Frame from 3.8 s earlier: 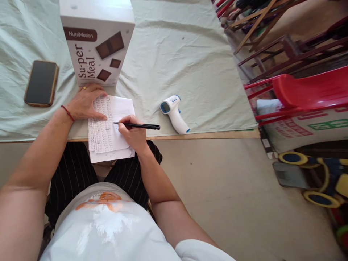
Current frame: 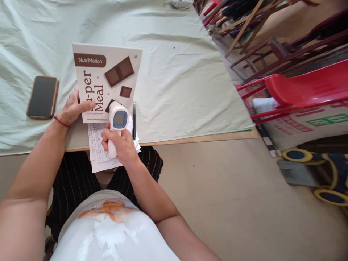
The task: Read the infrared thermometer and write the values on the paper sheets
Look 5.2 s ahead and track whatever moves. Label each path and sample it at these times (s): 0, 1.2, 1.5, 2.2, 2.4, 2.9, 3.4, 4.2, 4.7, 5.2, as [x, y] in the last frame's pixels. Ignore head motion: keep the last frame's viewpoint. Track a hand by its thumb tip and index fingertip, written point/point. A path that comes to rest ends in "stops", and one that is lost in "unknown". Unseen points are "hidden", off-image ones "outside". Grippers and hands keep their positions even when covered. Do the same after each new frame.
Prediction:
white Super Meal box: [107, 84] [107, 87] [107, 87] [107, 87] [107, 87] [107, 87] [107, 86] [107, 83] [92, 66] [92, 67]
white and blue infrared thermometer: [117, 125] [115, 128] [115, 127] [115, 128] [115, 128] [115, 127] [115, 128] [162, 112] [164, 115] [166, 120]
left hand: [98, 105]/[98, 94] [98, 112]/[98, 96] [98, 111]/[98, 93] [98, 112]/[98, 94] [98, 112]/[98, 93] [99, 112]/[101, 96] [99, 112]/[100, 94] [95, 106]/[94, 89] [89, 96]/[75, 78] [91, 98]/[54, 58]
right hand: [101, 128]/[107, 131] [100, 133]/[107, 139] [100, 132]/[107, 137] [101, 133]/[108, 140] [100, 134]/[108, 141] [100, 134]/[107, 138] [101, 133]/[107, 140] [153, 122]/[159, 116] [153, 118]/[158, 110] [137, 122]/[136, 110]

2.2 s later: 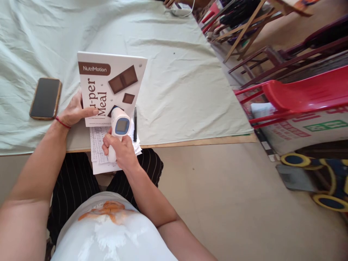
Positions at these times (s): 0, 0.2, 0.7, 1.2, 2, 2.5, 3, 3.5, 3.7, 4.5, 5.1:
white Super Meal box: [110, 89] [110, 90] [110, 89] [110, 89] [110, 86] [96, 69] stops
black pen: [135, 125] [135, 125] [135, 125] [135, 125] [135, 125] [135, 125] [139, 118] [149, 123] [156, 133] [139, 152] [153, 157]
white and blue infrared thermometer: [119, 130] [118, 130] [118, 129] [118, 129] [163, 115] [165, 117] [167, 123] stops
left hand: [101, 114]/[101, 97] [101, 114]/[101, 95] [101, 114]/[103, 98] [101, 113]/[103, 96] [98, 108]/[97, 92] [92, 98]/[78, 81] [94, 100]/[59, 61] [110, 124]/[110, 114] [111, 129]/[113, 120] [111, 133]/[113, 119] [111, 133]/[113, 119]
right hand: [103, 135]/[110, 142] [103, 135]/[110, 142] [103, 135]/[109, 140] [103, 135]/[109, 142] [154, 125]/[160, 119] [154, 121]/[159, 113] [139, 124]/[137, 112] [145, 119]/[151, 111] [152, 118]/[145, 121] [125, 138]/[122, 136] [140, 145]/[137, 138]

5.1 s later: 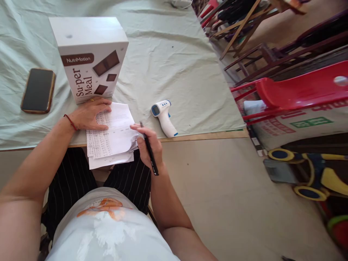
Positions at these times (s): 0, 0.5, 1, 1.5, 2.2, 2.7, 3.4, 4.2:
black pen: [150, 150] [148, 164] [130, 108] [137, 134] stops
right hand: [137, 140]/[134, 132] [136, 151]/[131, 148] [114, 94]/[111, 93] [119, 128]/[113, 126] [115, 130]/[114, 132] [115, 131]/[114, 132] [116, 130]/[115, 132] [118, 130]/[117, 131]

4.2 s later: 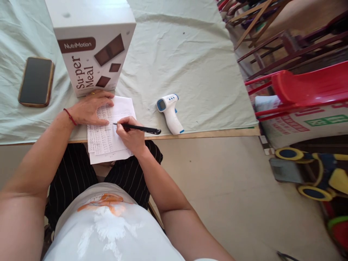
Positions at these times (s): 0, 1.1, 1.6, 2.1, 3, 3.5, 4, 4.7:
white Super Meal box: [94, 46] [94, 46] [94, 46] [101, 55] [113, 71] [112, 70] [112, 70] [110, 72]
black pen: [138, 128] [140, 127] [132, 125] [117, 126] [136, 111] stops
white and blue infrared thermometer: [170, 112] [170, 112] [170, 112] [170, 112] [169, 108] [156, 123] [122, 122] [117, 121]
left hand: [108, 122]/[112, 108] [107, 120]/[112, 108] [97, 92]/[91, 93] unknown
right hand: [119, 125]/[118, 127] [121, 124]/[120, 127] [133, 119]/[124, 106] [116, 129]/[116, 115] [162, 113]/[168, 107] [140, 130]/[138, 119] [108, 128]/[112, 127] [105, 129]/[109, 128]

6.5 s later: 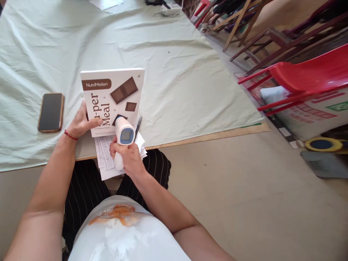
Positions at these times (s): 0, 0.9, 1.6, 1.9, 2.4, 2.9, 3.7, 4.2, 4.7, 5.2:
white Super Meal box: [113, 101] [113, 102] [100, 84] stops
black pen: [138, 128] [138, 128] [136, 130] [181, 140] [146, 142] [141, 145] stops
white and blue infrared thermometer: [123, 139] [174, 116] [177, 124] stops
left hand: [103, 123]/[99, 104] [102, 122]/[99, 104] [96, 113]/[75, 89] [122, 145]/[120, 128] [121, 148]/[124, 126] [119, 147]/[124, 127] stops
right hand: [111, 145]/[113, 147] [158, 120]/[159, 113] [144, 130]/[141, 130] [160, 124]/[152, 117] [125, 139]/[127, 139] [122, 142]/[123, 145] stops

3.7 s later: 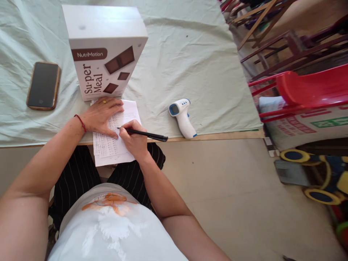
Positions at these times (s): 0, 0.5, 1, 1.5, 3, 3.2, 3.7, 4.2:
white Super Meal box: [105, 52] [105, 52] [105, 52] [105, 52] [104, 51] [88, 32] [118, 63] [119, 66]
black pen: [144, 134] [143, 135] [144, 135] [143, 135] [139, 114] [138, 108] [140, 111] [136, 115]
stack of white paper sheets: [115, 134] [115, 134] [115, 134] [115, 134] [116, 132] [115, 129] [118, 127] [116, 129]
left hand: [117, 136]/[123, 114] [116, 134]/[123, 114] [116, 135]/[122, 113] [115, 134]/[122, 112] [99, 92]/[76, 62] [93, 86]/[71, 60] [106, 98]/[96, 75] [103, 94]/[95, 75]
right hand: [121, 129]/[123, 133] [121, 130]/[123, 133] [123, 129]/[123, 132] [122, 129]/[124, 133] [127, 108]/[130, 106] [126, 102]/[130, 101] [136, 100]/[131, 95] [166, 113]/[172, 103]

